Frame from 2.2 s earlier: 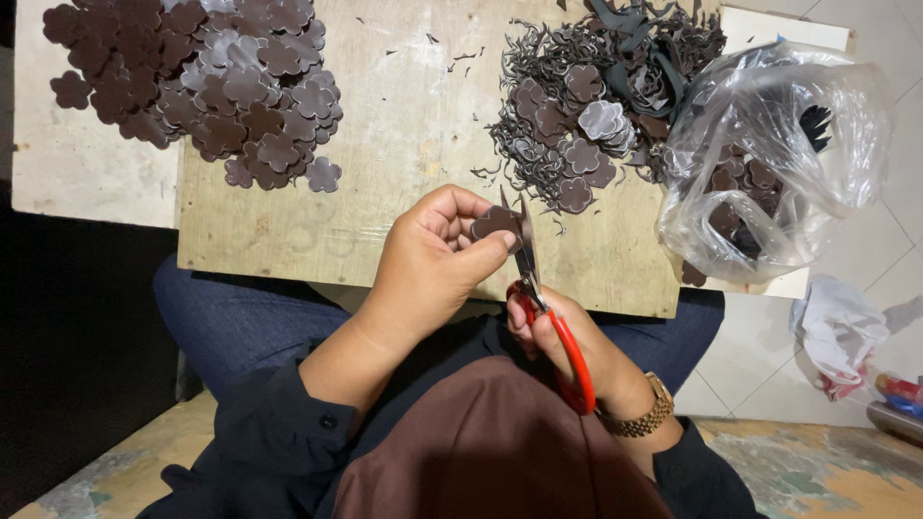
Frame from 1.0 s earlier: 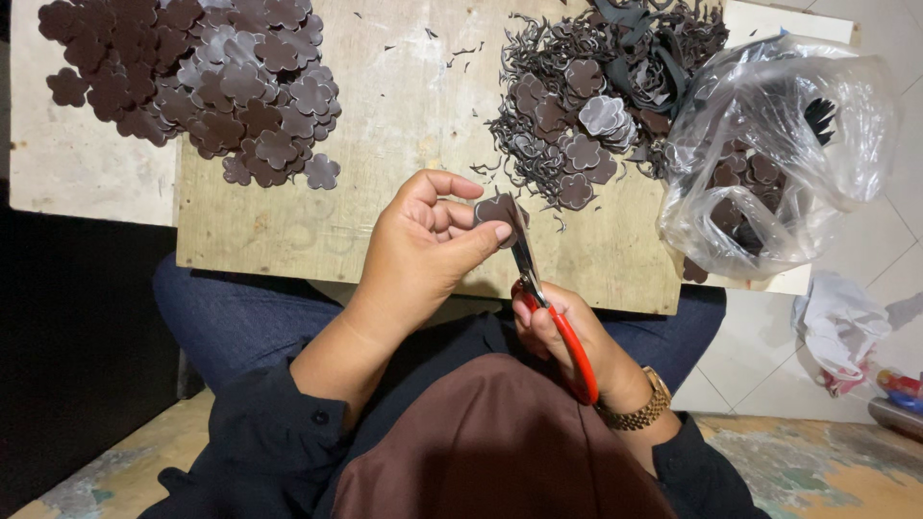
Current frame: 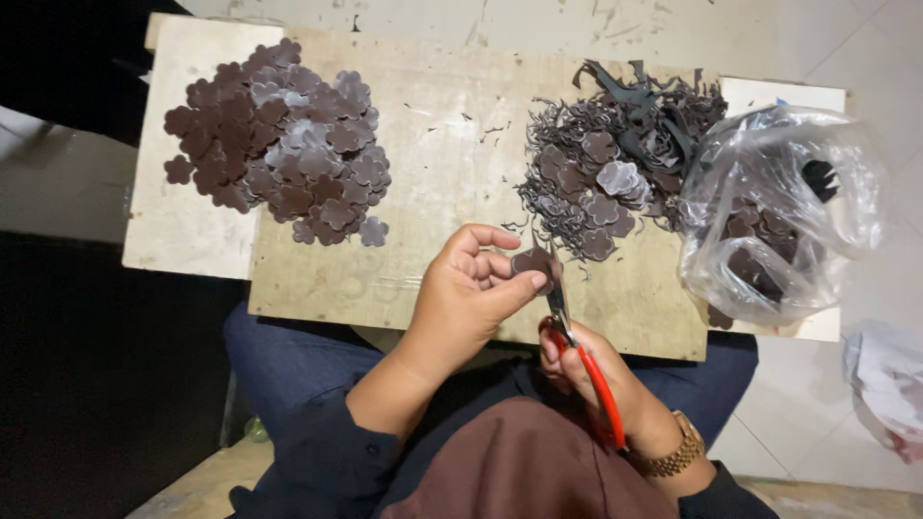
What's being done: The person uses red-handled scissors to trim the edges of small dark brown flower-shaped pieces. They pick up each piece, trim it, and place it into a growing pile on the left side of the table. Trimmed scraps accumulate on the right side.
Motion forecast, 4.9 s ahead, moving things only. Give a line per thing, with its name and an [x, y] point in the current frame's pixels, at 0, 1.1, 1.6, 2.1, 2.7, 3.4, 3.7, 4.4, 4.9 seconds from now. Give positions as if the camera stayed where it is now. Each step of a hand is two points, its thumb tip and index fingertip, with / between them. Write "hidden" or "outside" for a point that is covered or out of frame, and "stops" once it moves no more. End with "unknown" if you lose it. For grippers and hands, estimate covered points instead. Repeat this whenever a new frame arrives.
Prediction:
dark brown flower-shaped piece: [532, 268] [540, 280] [536, 283] [545, 293] stops
left hand: [534, 279]/[517, 245] [541, 289]/[527, 264] [540, 291]/[527, 272] [546, 296]/[539, 288] [541, 286]/[537, 281] [538, 285]/[533, 278] [539, 290]/[533, 288] stops
right hand: [569, 352]/[551, 362] [569, 367]/[530, 350] [575, 362]/[542, 363] [578, 372]/[527, 351] [559, 372]/[533, 354] [575, 379]/[523, 355] [572, 377]/[524, 356] [579, 372]/[521, 338] [568, 354]/[532, 352]

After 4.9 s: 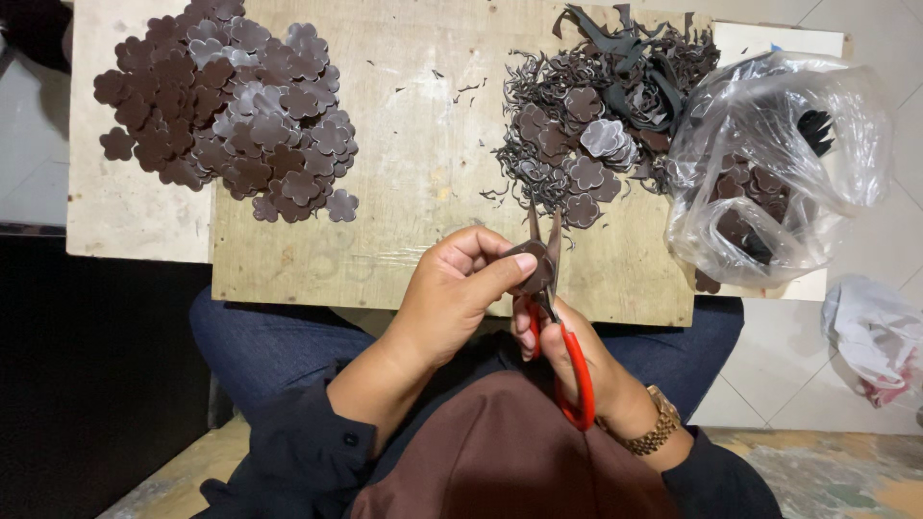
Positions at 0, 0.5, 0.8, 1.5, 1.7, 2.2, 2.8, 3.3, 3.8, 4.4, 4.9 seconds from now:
dark brown flower-shaped piece: [529, 267] [531, 262] [523, 263] [507, 258] [505, 256] [502, 253] [501, 252] [487, 248] stops
left hand: [523, 262]/[517, 263] [523, 261]/[520, 263] [516, 257]/[513, 256] [504, 247]/[502, 250] [502, 245]/[499, 248] [503, 246]/[496, 248] [503, 247]/[496, 249] [498, 243]/[492, 241] stops
right hand: [553, 330]/[517, 327] [552, 324]/[526, 329] [554, 328]/[533, 338] [550, 328]/[534, 345] [548, 326]/[532, 346] [546, 330]/[522, 342] [544, 328]/[526, 343] [537, 329]/[526, 348] [533, 326]/[524, 345] stops

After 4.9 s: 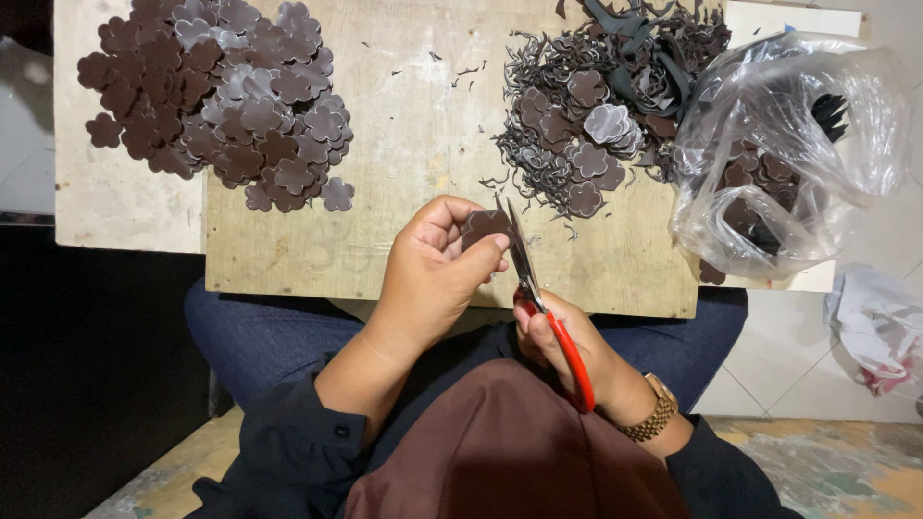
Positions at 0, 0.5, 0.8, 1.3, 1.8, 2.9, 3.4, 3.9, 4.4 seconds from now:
dark brown flower-shaped piece: [486, 232] [486, 231] [493, 237] [499, 239] [496, 239] [492, 227] [499, 234] [504, 241] [512, 252]
left hand: [500, 239]/[490, 226] [500, 240]/[491, 225] [505, 248]/[493, 226] [509, 249]/[497, 228] [508, 250]/[497, 231] [498, 241]/[482, 214] [506, 249]/[490, 219] [510, 254]/[498, 240] [518, 259]/[511, 250]
right hand: [534, 318]/[521, 334] [535, 317]/[521, 331] [537, 327]/[514, 334] [539, 326]/[510, 330] [543, 322]/[519, 332] [539, 324]/[520, 337] [543, 324]/[520, 334] [542, 332]/[509, 328] [550, 333]/[512, 335]

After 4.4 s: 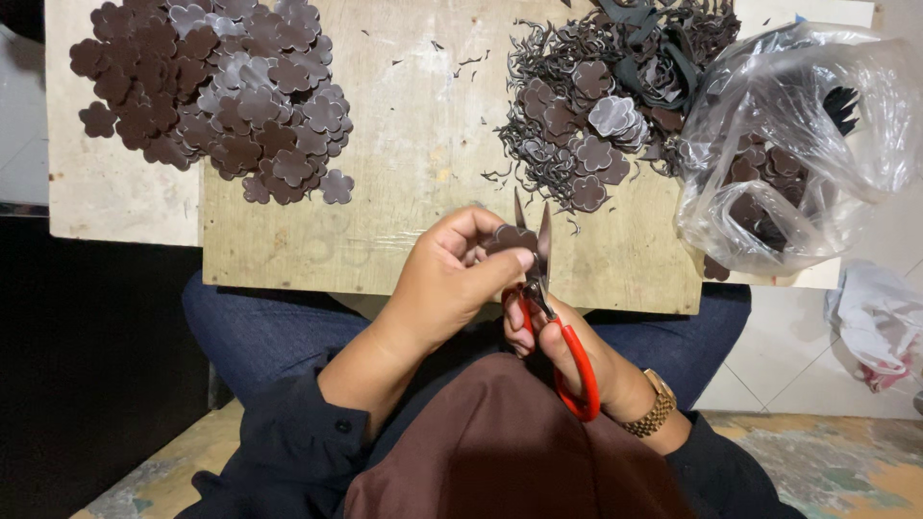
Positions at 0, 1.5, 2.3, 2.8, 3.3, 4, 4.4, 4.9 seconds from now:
dark brown flower-shaped piece: [515, 247] [526, 252] [490, 234] [488, 239] [483, 228] [486, 239] stops
left hand: [521, 254]/[514, 245] [520, 245]/[510, 243] [500, 237]/[499, 229] [501, 250]/[487, 217] [495, 241]/[491, 209] [498, 249]/[481, 213] stops
right hand: [552, 330]/[513, 330] [550, 317]/[522, 320] [533, 320]/[502, 315] [537, 329]/[506, 327] [526, 320]/[504, 320] [531, 326]/[505, 329] [528, 327]/[513, 332] [534, 324]/[516, 334]

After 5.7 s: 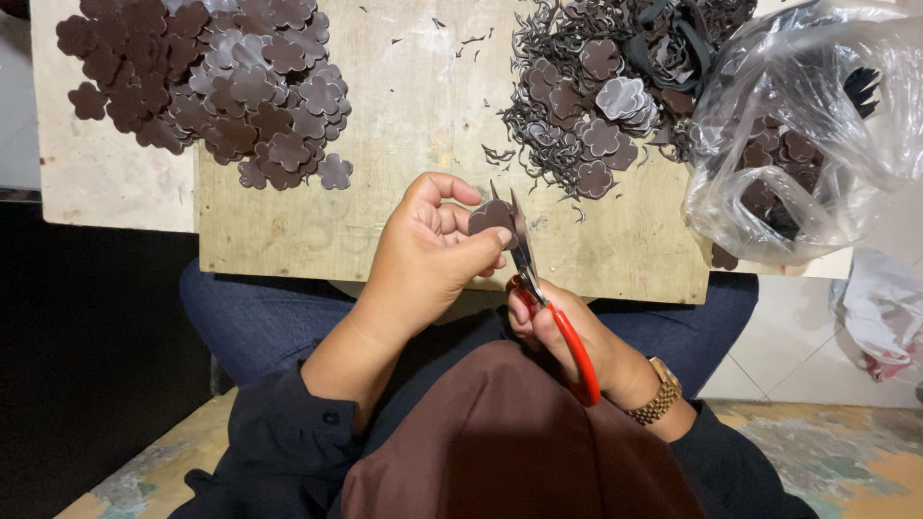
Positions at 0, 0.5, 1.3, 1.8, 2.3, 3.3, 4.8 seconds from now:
red-handled scissors: [535, 290] [539, 290] [548, 293] [543, 290] [542, 291] [548, 286] [549, 275]
dark brown flower-shaped piece: [492, 222] [498, 219] [518, 236] [515, 238] [510, 240] [518, 243] [503, 214]
left hand: [500, 234]/[478, 199] [504, 233]/[480, 195] [520, 238]/[512, 231] [516, 240]/[512, 238] [512, 243]/[510, 239] [518, 244]/[511, 244] [517, 218]/[518, 213]
right hand: [544, 316]/[523, 324] [546, 321]/[522, 322] [558, 328]/[503, 294] [555, 318]/[505, 305] [550, 315]/[517, 322] [555, 309]/[513, 304] [538, 306]/[525, 296]

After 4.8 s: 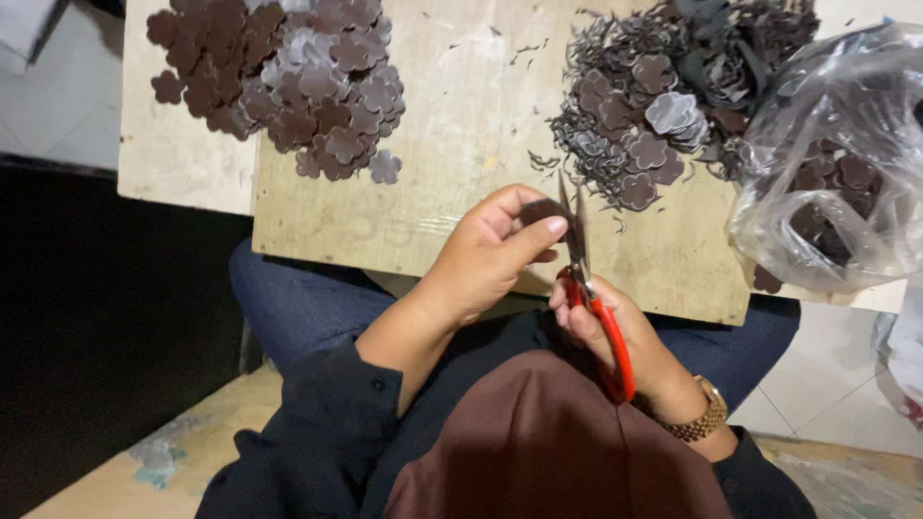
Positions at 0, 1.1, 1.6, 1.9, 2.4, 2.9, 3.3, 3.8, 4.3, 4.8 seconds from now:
right hand: [571, 313]/[557, 303] [583, 310]/[541, 279] [586, 307]/[544, 277] [586, 305]/[550, 311] [584, 308]/[559, 318] [585, 301]/[559, 311] [583, 303]/[558, 313] [583, 307]/[548, 307] [585, 305]/[556, 315] [587, 311]/[549, 314]

